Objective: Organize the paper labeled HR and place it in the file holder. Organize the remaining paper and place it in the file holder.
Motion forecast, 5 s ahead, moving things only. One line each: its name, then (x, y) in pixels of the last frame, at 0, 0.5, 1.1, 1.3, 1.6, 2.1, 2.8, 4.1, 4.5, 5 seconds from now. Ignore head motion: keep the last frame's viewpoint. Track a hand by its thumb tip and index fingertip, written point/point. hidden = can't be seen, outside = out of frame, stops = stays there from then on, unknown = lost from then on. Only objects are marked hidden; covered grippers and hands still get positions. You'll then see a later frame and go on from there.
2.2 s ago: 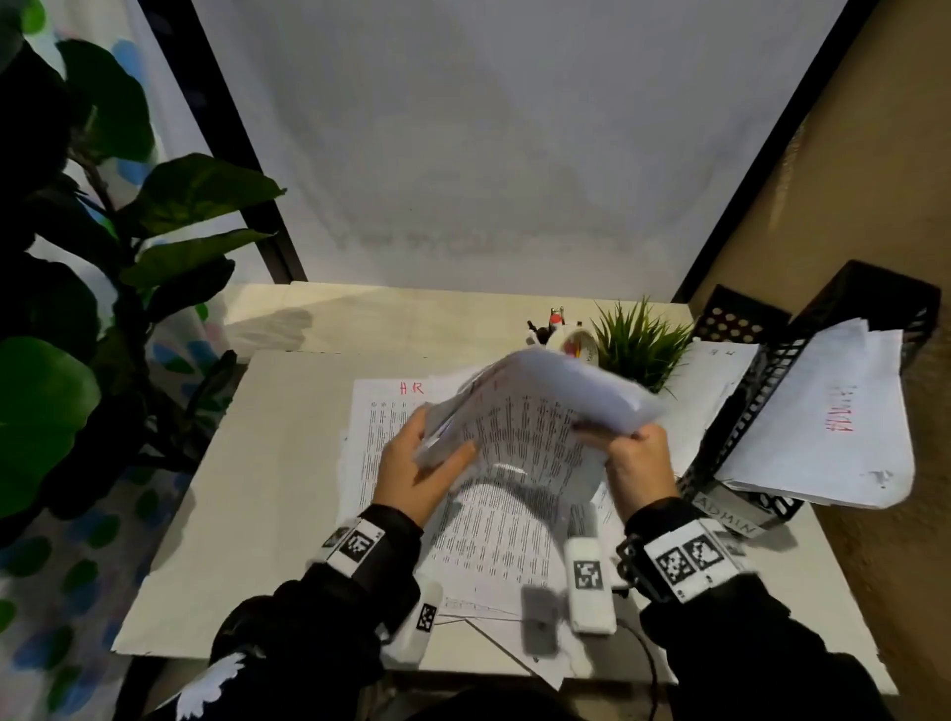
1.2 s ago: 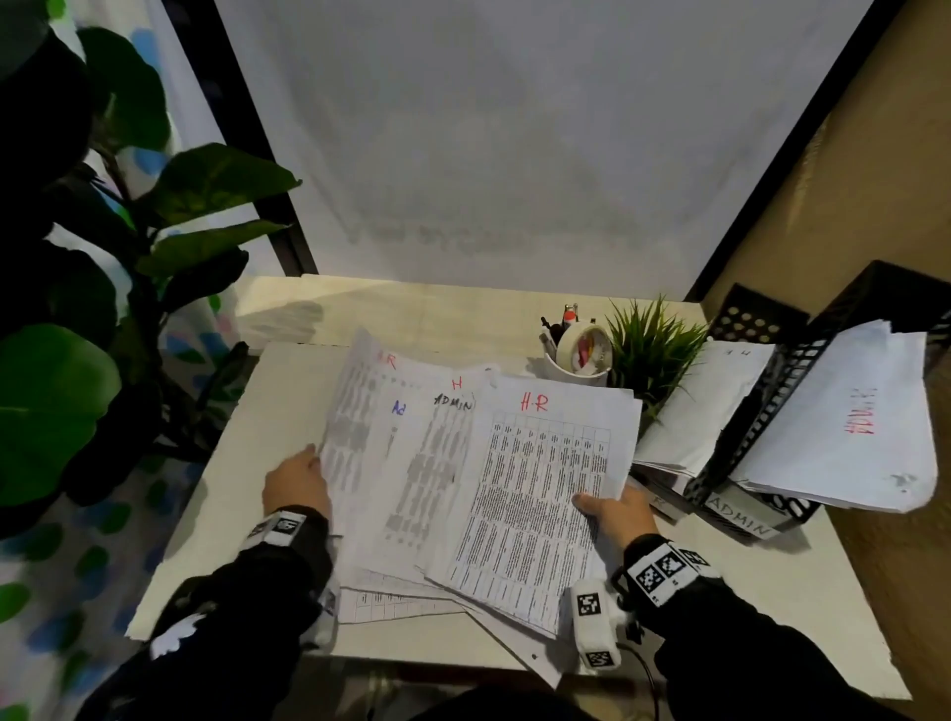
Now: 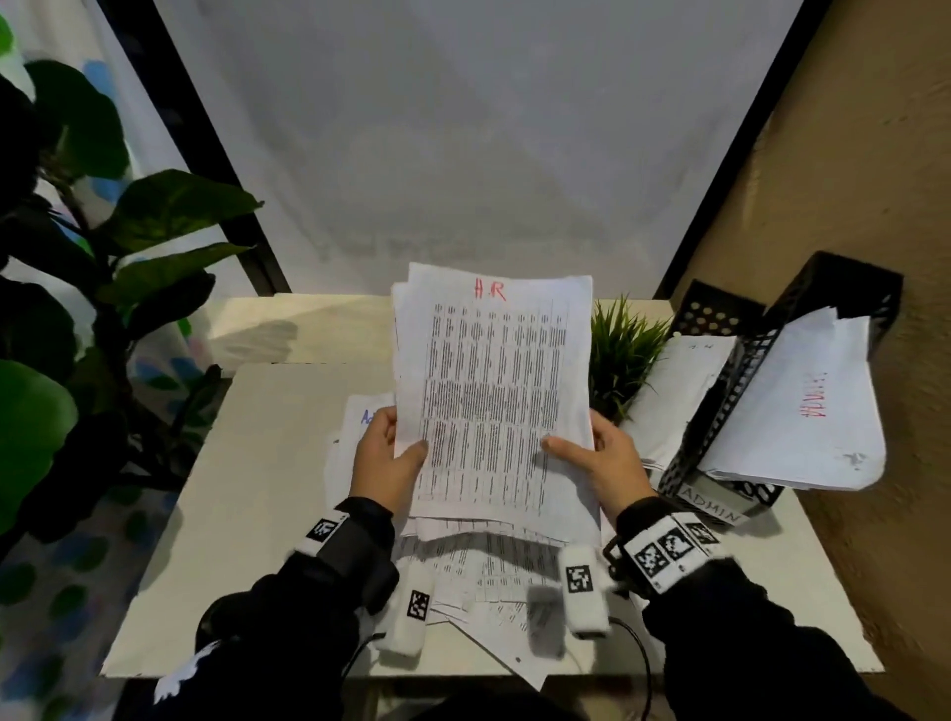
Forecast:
stack of HR papers: (495, 401) (472, 449) (588, 339) (655, 346) (708, 337) (698, 349) (678, 390) stops
stack of ADMIN papers: (468, 557) (468, 557) (468, 557) (468, 557) (468, 557) (468, 557) (468, 557) (471, 497) (511, 471) (497, 486)
left hand: (420, 444)/(418, 417) (449, 480)/(444, 483) (526, 356)/(522, 380) (606, 326)/(593, 338) (679, 315)/(666, 311) (658, 375)/(667, 360) (407, 465)/(385, 464) (415, 492)/(408, 491) (366, 468)/(362, 471) (457, 485)/(454, 469)
right hand: (549, 429)/(551, 414) (577, 491)/(572, 459) (645, 429)/(690, 418) (673, 436)/(680, 416) (712, 410)/(720, 369) (708, 396)/(708, 359) (578, 445)/(588, 460) (534, 503)/(536, 509) (542, 504)/(558, 500) (540, 491)/(547, 476)

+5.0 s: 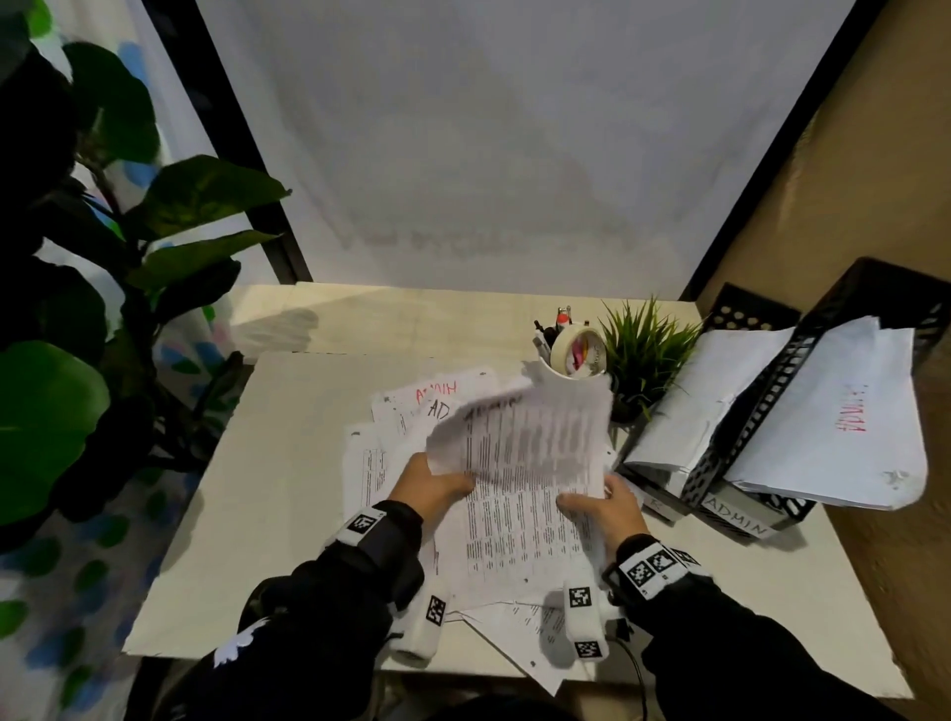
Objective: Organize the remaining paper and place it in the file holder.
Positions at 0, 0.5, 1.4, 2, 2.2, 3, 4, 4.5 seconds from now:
stack of ADMIN papers: (520, 488) (515, 508) (511, 551) (519, 495) (515, 494) (521, 521) (533, 497) (515, 481)
left hand: (478, 484)/(475, 468) (406, 482)/(408, 466) (319, 463)/(332, 462) (310, 415)/(323, 415) (391, 447)/(410, 441) (408, 491)/(372, 487) (372, 472)/(375, 465) (432, 520)/(433, 466)
right hand: (561, 494)/(567, 479) (560, 524)/(557, 493) (554, 543)/(556, 528) (566, 502)/(561, 496) (563, 480)/(586, 495) (577, 527)/(575, 497) (570, 496)/(566, 478) (603, 417)/(577, 429)

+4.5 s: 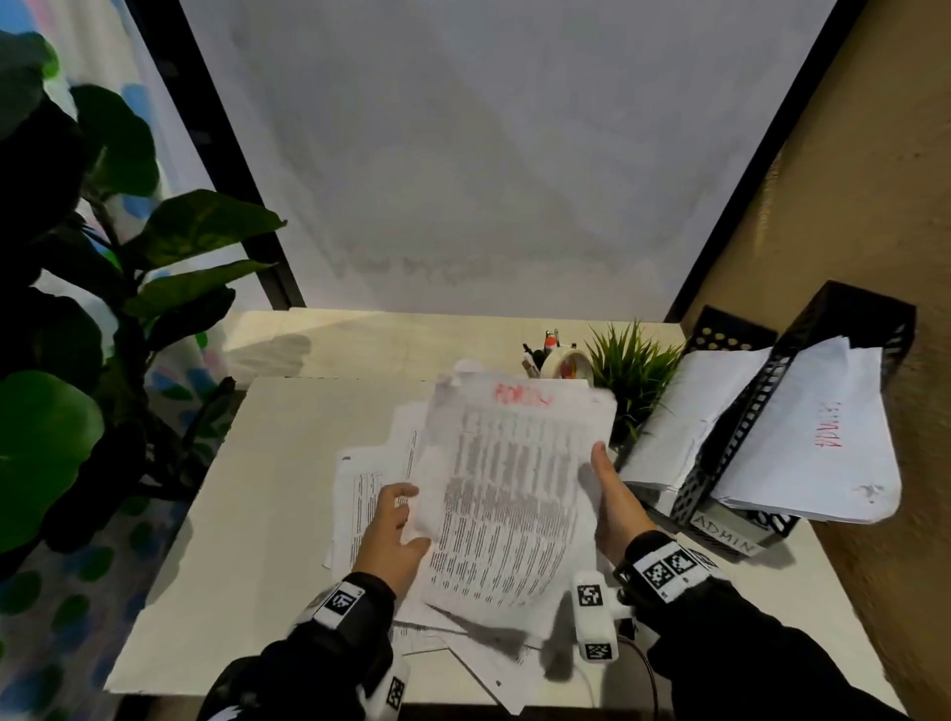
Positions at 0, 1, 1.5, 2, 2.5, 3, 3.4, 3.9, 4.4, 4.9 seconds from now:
stack of ADMIN papers: (505, 502) (634, 396) (896, 372) outside (838, 406) (815, 428) (815, 428) (815, 428) (815, 428) hidden
single sheet with red ADMIN label: hidden hidden (555, 486) (555, 486) (555, 486) (555, 486) (503, 514) (588, 512) (758, 362) (921, 368)
left hand: (424, 544)/(424, 490) (575, 391)/(588, 415) (770, 408)/(809, 343) (835, 455)/(849, 414) (794, 473)/(785, 444) (477, 522)/(419, 497) (446, 521)/(442, 515) (506, 478)/(524, 464) (650, 371)/(691, 368) (797, 425)/(820, 370)
right hand: (590, 437)/(566, 450) (755, 416)/(771, 384) (847, 461)/(850, 460) (916, 431)/(923, 409) (852, 433)/(858, 440) (622, 468)/(616, 459) (549, 551)/(565, 519) (626, 503)/(608, 486) (850, 415)/(936, 417) (878, 425)/(880, 419)

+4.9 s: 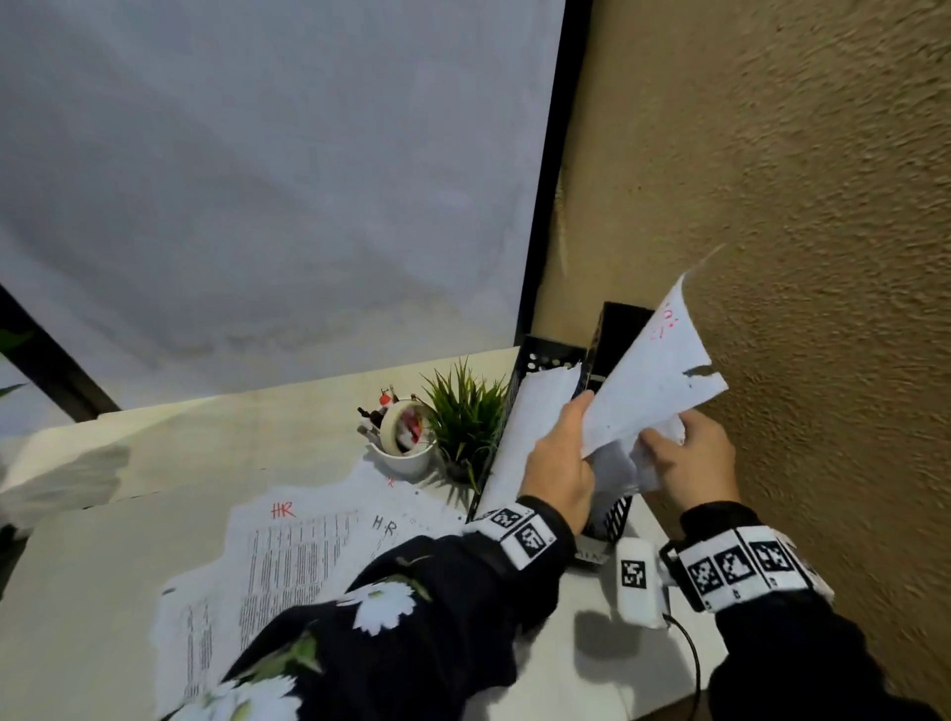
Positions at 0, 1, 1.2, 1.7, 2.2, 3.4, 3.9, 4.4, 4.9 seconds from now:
single sheet with red ADMIN label: (651, 379) (613, 434) stops
stack of HR papers with black HR label on top: (379, 538) (379, 538) (379, 538) (278, 698) outside (338, 698) outside (302, 715) (321, 710)
left hand: (577, 449)/(590, 392) (343, 614)/(301, 574) (314, 634)/(298, 611) (239, 713)/(271, 683) (227, 702)/(247, 688) (208, 707)/(247, 663) (259, 646)/(262, 652) (228, 706)/(248, 677) (160, 702)/(146, 713)
right hand: (647, 428)/(647, 423) (477, 475)/(481, 462) (425, 593)/(419, 575) (384, 647)/(383, 608) (381, 618)/(395, 599) (438, 630)/(435, 610) (424, 621)/(409, 612) (434, 589)/(429, 585) (430, 617)/(424, 595)

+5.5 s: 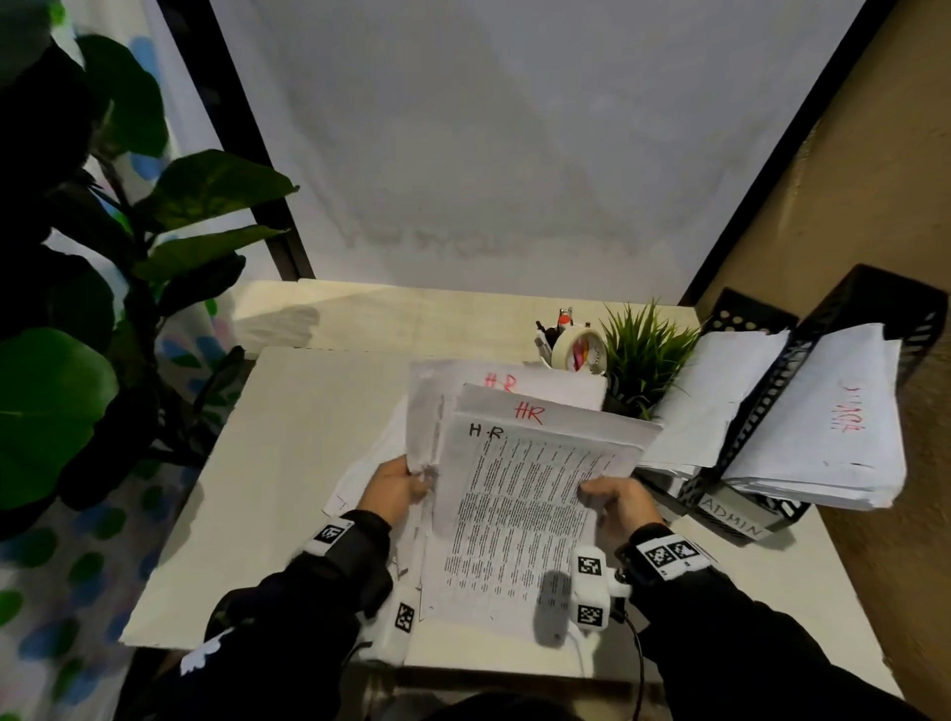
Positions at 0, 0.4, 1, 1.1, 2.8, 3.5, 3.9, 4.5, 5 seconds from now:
stack of HR papers with black HR label on top: (513, 505) (524, 534) (532, 547) (523, 545) (492, 525) (538, 521) (500, 513) stops
left hand: (413, 495)/(433, 480) (414, 471)/(414, 454) (424, 495)/(435, 478) (423, 510)/(432, 497) (400, 545)/(406, 522) (377, 431)/(332, 445) (407, 411)/(413, 430) (416, 445)/(421, 454) (410, 429)/(411, 434)
right hand: (580, 495)/(582, 489) (594, 523)/(588, 507) (592, 522)/(595, 523) (581, 521)/(582, 517) (548, 506)/(552, 491) (594, 495)/(596, 501) (557, 487)/(546, 488) (558, 495)/(574, 447) (561, 489)/(558, 467)

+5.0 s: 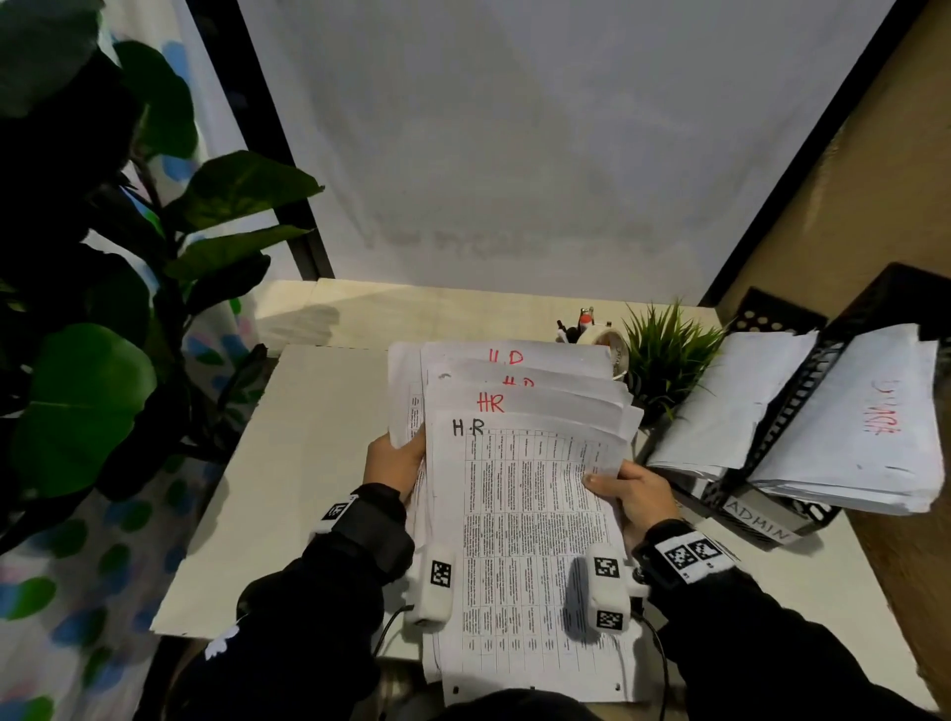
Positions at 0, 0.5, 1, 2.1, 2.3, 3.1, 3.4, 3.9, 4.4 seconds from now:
stack of HR papers with black HR label on top: (523, 517) (518, 523) (521, 512) (541, 429) (536, 436) (613, 365) (696, 340) (772, 378) (779, 358)
left hand: (434, 426)/(435, 431) (424, 383)/(427, 383) (405, 375)/(429, 409) (495, 392)/(487, 399) (494, 400)/(475, 390) (522, 384)/(520, 393) (608, 328)/(603, 340) (702, 342)/(705, 354) (716, 377)/(723, 366)
right hand: (584, 489)/(582, 466) (579, 498)/(573, 481) (585, 487)/(580, 478) (580, 424)/(590, 410) (581, 435)/(590, 402) (702, 448)/(693, 468) (701, 444)/(706, 452) (786, 443)/(771, 442) (773, 404)/(764, 409)

